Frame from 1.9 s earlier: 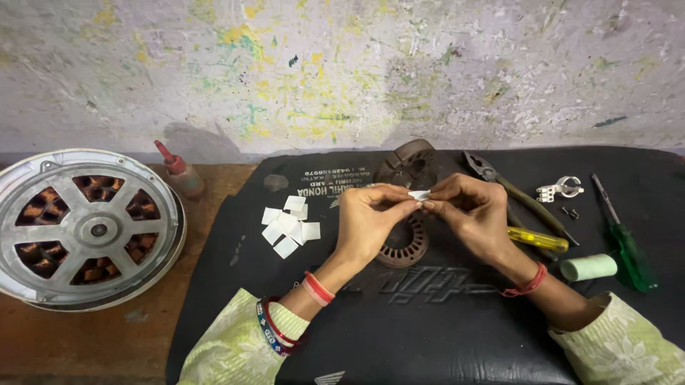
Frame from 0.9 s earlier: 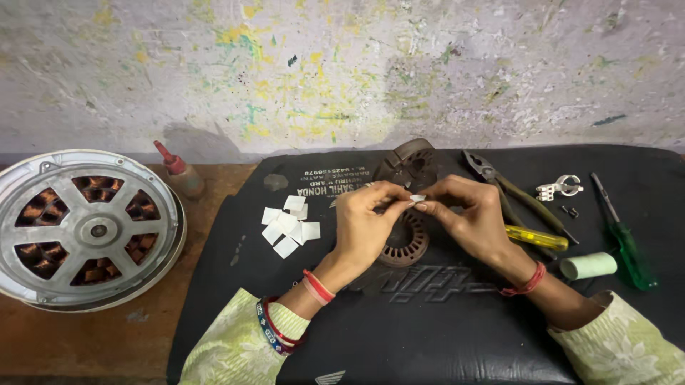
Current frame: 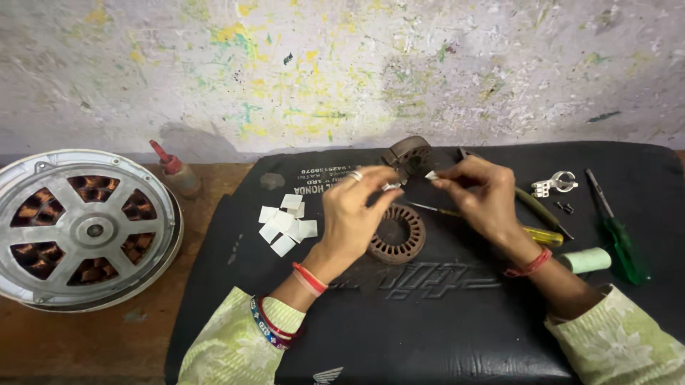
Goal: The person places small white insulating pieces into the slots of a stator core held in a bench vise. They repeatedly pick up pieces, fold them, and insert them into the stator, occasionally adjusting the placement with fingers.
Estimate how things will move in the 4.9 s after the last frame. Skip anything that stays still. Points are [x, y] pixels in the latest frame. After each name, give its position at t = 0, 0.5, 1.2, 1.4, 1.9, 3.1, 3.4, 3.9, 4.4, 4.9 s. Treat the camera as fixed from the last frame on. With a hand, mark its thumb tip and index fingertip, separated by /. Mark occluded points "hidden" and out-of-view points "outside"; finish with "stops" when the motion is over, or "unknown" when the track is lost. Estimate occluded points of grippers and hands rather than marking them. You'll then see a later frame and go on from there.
small white insulating paper piece: [431, 175] [427, 182] [424, 186] [411, 189] [402, 187] hidden hidden hidden hidden [400, 190]
left hand: [400, 190]/[394, 173] [386, 186]/[381, 162] [391, 178]/[381, 159] [390, 175]/[390, 163] [393, 181]/[381, 169] [393, 181]/[383, 171] [395, 182]/[385, 172] [397, 182]/[384, 170] [396, 184]/[387, 174] [385, 181]/[382, 169]
right hand: [436, 180]/[439, 173] [433, 189]/[435, 175] [429, 192]/[430, 183] [418, 195]/[418, 185] [408, 192]/[412, 183] [407, 189]/[412, 181] [408, 187]/[412, 181] [407, 191]/[408, 183] [403, 195]/[410, 182] [407, 198]/[415, 186]

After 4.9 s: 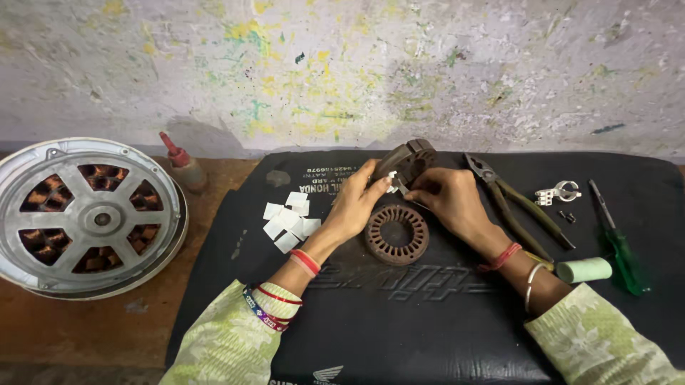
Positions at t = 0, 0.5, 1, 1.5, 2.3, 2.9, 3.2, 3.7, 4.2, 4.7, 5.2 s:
left hand: [388, 179]/[386, 168] [388, 179]/[386, 166] [392, 178]/[388, 165] [391, 180]/[389, 171] [391, 179]/[389, 170] [401, 197]/[383, 157] [398, 194]/[385, 155] [403, 192]/[390, 152] [404, 188]/[390, 153] [404, 189]/[383, 152] [403, 191]/[382, 149]
right hand: [409, 197]/[417, 186] [408, 191]/[417, 185] [405, 191]/[412, 185] [405, 193]/[416, 185] [406, 190]/[420, 186] [422, 184]/[438, 142] [420, 183]/[427, 166] stops

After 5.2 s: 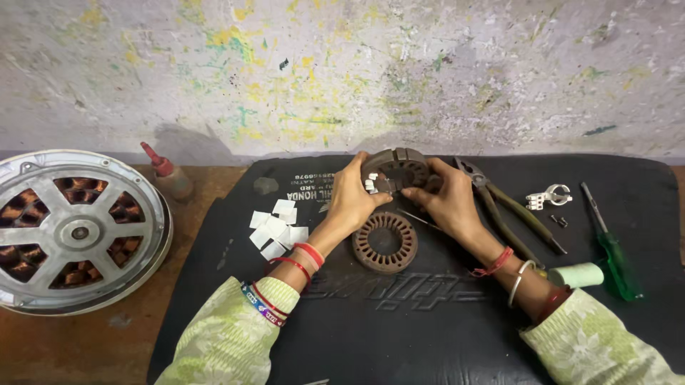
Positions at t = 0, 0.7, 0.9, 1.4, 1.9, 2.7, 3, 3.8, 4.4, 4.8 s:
small white insulating paper piece: [285, 237] [285, 237] [285, 237] [285, 237] [288, 239] [365, 216] [376, 214] [392, 195] stops
left hand: [390, 197]/[368, 154] [381, 195]/[374, 157] [374, 190]/[366, 154] [288, 194]/[287, 186] [297, 238]/[301, 220] [367, 210]/[372, 200] [373, 207]/[376, 193] [387, 205]/[394, 189] [387, 205]/[390, 194] [385, 201]/[385, 193]
right hand: [405, 191]/[415, 168] [407, 193]/[415, 172] [408, 194]/[419, 165] [422, 196]/[424, 151] [429, 192]/[430, 151] [398, 210]/[397, 195] [376, 230]/[377, 196] [399, 205]/[404, 187] [400, 203]/[403, 182] [396, 204]/[400, 176]

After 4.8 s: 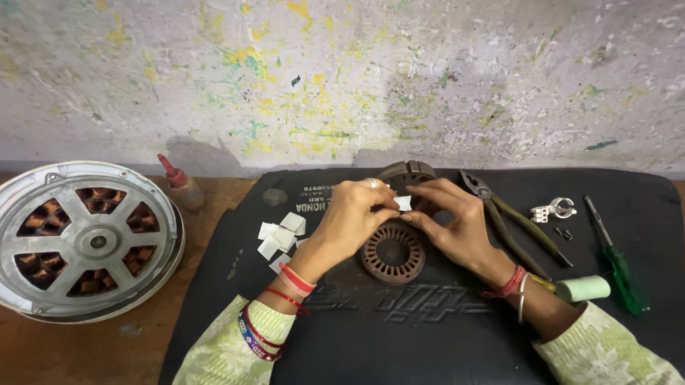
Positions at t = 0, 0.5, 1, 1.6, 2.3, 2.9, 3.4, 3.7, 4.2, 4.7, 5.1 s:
small white insulating paper piece: [402, 203] [407, 200] [400, 204] [402, 211] [399, 218] [397, 220] [397, 219] [398, 215] [399, 210] [401, 209] [400, 202]
left hand: [396, 213]/[396, 205] [402, 219]/[406, 199] [389, 201]/[392, 194] [394, 205]/[388, 200] [463, 354]/[501, 347] [442, 307]/[457, 286] [473, 326]/[493, 310] [424, 222]/[420, 203] [395, 218]/[395, 202] [397, 213]/[394, 204] [392, 205]/[392, 202]
right hand: [407, 215]/[410, 187] [413, 209]/[417, 193] [409, 212]/[411, 200] [400, 224]/[403, 197] [398, 230]/[398, 206] [396, 232]/[396, 208] [396, 231]/[397, 207] [406, 234]/[402, 208] [406, 215]/[407, 202] [406, 216]/[404, 201] [406, 213]/[408, 190]

